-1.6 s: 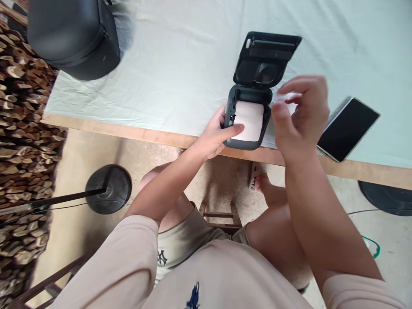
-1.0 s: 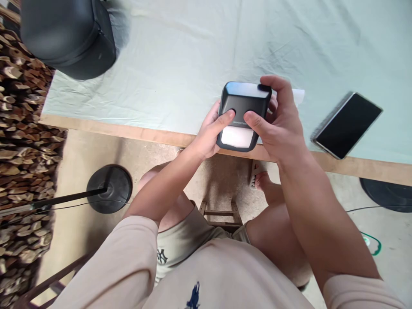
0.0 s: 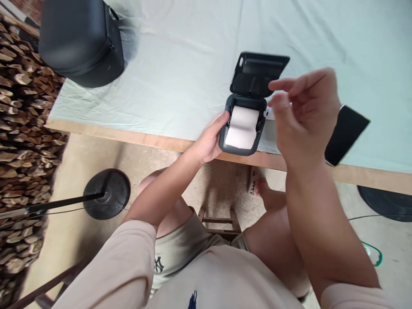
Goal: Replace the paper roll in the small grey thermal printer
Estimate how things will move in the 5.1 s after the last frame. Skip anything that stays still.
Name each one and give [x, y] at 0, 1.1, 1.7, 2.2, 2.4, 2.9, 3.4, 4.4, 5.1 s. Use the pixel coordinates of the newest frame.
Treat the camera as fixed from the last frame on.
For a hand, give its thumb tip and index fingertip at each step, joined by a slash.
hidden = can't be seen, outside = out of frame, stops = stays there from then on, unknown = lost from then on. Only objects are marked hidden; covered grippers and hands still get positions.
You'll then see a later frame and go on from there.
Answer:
white paper roll with wide black core: [244, 120] [357, 86] [320, 106] stops
white paper roll with narrow core: [269, 112] [269, 112] [276, 113] [253, 112] [253, 115] [241, 121] [245, 139] [245, 125] [252, 125]
left hand: [228, 107]/[240, 108] [218, 102]/[239, 104] [220, 103]/[237, 102] [233, 106]/[242, 111] [239, 108]/[243, 115] [243, 124]/[237, 117] [245, 135]/[239, 111] [229, 99]/[246, 116] [243, 119]/[243, 114]
right hand: [272, 95]/[274, 100] [275, 105]/[281, 90] [272, 121]/[266, 98] [252, 122]/[243, 107] [254, 122]/[241, 111] [250, 129]/[244, 127] [260, 110]/[264, 91] [255, 112]/[275, 89] [250, 133]/[245, 113]

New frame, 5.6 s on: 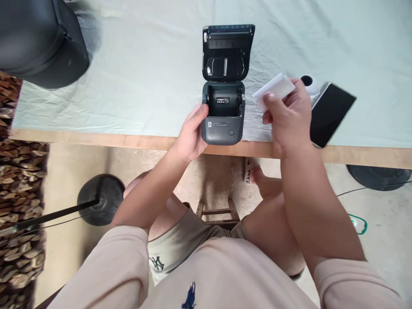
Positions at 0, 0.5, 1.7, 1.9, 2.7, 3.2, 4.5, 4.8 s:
small grey thermal printer: [223, 110] [223, 110] [224, 112] [232, 110] [222, 116] [229, 112] stops
white paper roll with wide black core: [308, 86] [308, 86] [220, 109] [231, 115] [219, 133] [229, 110] [308, 70] [283, 85]
white paper roll with narrow core: [274, 91] [255, 106] stops
left hand: [209, 96]/[220, 102] [210, 100]/[219, 104] [210, 99]/[218, 102] [228, 118]/[220, 105] [194, 95]/[220, 101] [214, 99]/[223, 106] [210, 99]/[223, 105] [216, 98]/[221, 105]
right hand: [259, 94]/[270, 90] [271, 92]/[286, 72] [225, 119]/[223, 125] [255, 100]/[256, 108] [229, 112]/[221, 84] [254, 83]/[256, 76] [232, 97]/[232, 62] [272, 94]/[279, 71]

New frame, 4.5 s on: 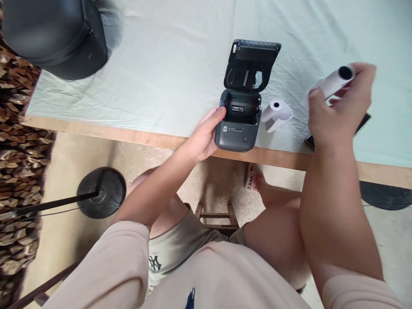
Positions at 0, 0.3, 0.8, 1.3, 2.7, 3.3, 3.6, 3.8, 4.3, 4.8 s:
white paper roll with wide black core: [334, 82] [301, 95] stops
white paper roll with narrow core: [274, 112] [274, 112] [299, 86] [245, 108] [238, 119] [241, 101] [247, 112] [250, 110] [239, 112] [242, 129]
left hand: [224, 102]/[236, 109] [230, 102]/[234, 109] [230, 102]/[235, 107] [233, 104]/[235, 106] [232, 107]/[232, 109] [233, 102]/[234, 108] [237, 105]/[237, 109] [241, 110]/[237, 111] [228, 99]/[231, 111] [242, 132]/[234, 111]
right hand: [249, 103]/[252, 68] [287, 102]/[296, 80] [289, 95]/[315, 74] [245, 117]/[238, 106] [252, 117]/[251, 115] [238, 114]/[230, 114] [244, 118]/[232, 112] [249, 119]/[236, 103] [233, 124]/[229, 132] [292, 90]/[287, 70]

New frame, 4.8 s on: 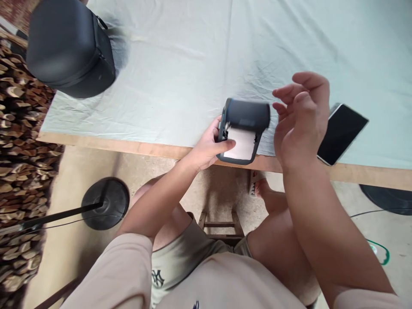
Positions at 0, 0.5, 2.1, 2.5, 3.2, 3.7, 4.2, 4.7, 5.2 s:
small grey thermal printer: [242, 131] [238, 133] [233, 122] [234, 123] [235, 123] [240, 128] [240, 129] [240, 129] [244, 132]
white paper roll with wide black core: [296, 104] [296, 104] [296, 104] [296, 104] [325, 88] [248, 119] [253, 112] [248, 118] [251, 125]
white paper roll with narrow core: [241, 140] [236, 148] hidden [268, 123] stops
left hand: [242, 141]/[233, 121] [228, 110]/[238, 119] [216, 109]/[227, 118] [219, 112]/[231, 118] [225, 112]/[231, 120] [231, 117]/[233, 116] [230, 117]/[233, 118] [232, 118]/[235, 119] [238, 120]/[241, 120]
right hand: [287, 101]/[281, 82] [239, 126]/[243, 106] unknown

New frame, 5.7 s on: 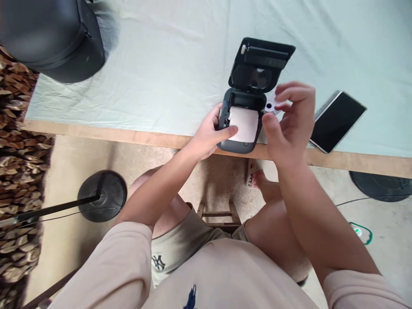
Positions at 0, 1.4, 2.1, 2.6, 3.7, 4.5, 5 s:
small grey thermal printer: [242, 118] [246, 124] [248, 122] [237, 123] [234, 119] stops
white paper roll with wide black core: [244, 121] [237, 149] [236, 147] [229, 145] [231, 137] [230, 134] [236, 116]
black smartphone: [337, 122] [337, 122] [337, 122] [337, 117] [301, 109] [303, 115] [303, 115]
left hand: [246, 124]/[236, 109] [238, 124]/[249, 107] [219, 125]/[241, 102] [209, 101]/[231, 106] [210, 108]/[214, 114] [208, 104]/[217, 107] [206, 101]/[224, 95]
right hand: [261, 122]/[266, 104] [245, 141]/[264, 98] [243, 144]/[262, 97] [299, 104]/[314, 80] [274, 121]/[288, 84] [243, 126]/[243, 86] [266, 109]/[259, 91]

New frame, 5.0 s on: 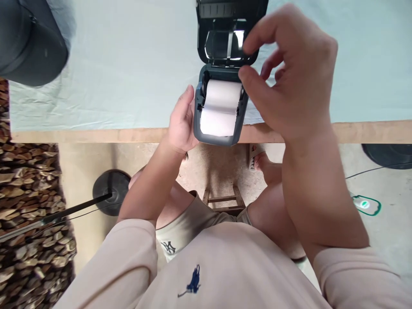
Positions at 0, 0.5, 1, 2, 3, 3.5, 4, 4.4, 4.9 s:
small grey thermal printer: [221, 99] [225, 102] [196, 90] [186, 86] [204, 96] [206, 97] [206, 100] [202, 97] [204, 96]
white paper roll with wide black core: [222, 98] [227, 102] [287, 43] [257, 71] stops
white paper roll with narrow core: hidden hidden [232, 98] [248, 87] [254, 48] [214, 73] [214, 89] [206, 101] [208, 101]
black smartphone: [297, 86] [297, 86] [297, 86] [297, 86] [297, 86] [297, 86] [297, 86] [297, 86] [318, 75]
left hand: [185, 84]/[206, 74] [193, 88]/[210, 86] [157, 75]/[186, 85] [152, 78]/[176, 79] [176, 78]/[193, 96] [187, 81]/[196, 99] [190, 77]/[197, 95] [199, 93]/[198, 90] [202, 99]/[199, 88]
right hand: [252, 84]/[238, 62] [236, 117]/[224, 84] [266, 68]/[262, 47] [245, 94]/[245, 72] [232, 95]/[230, 27] [224, 96]/[209, 77] [220, 90]/[211, 87] [252, 87]/[246, 78] [282, 113]/[328, 61]

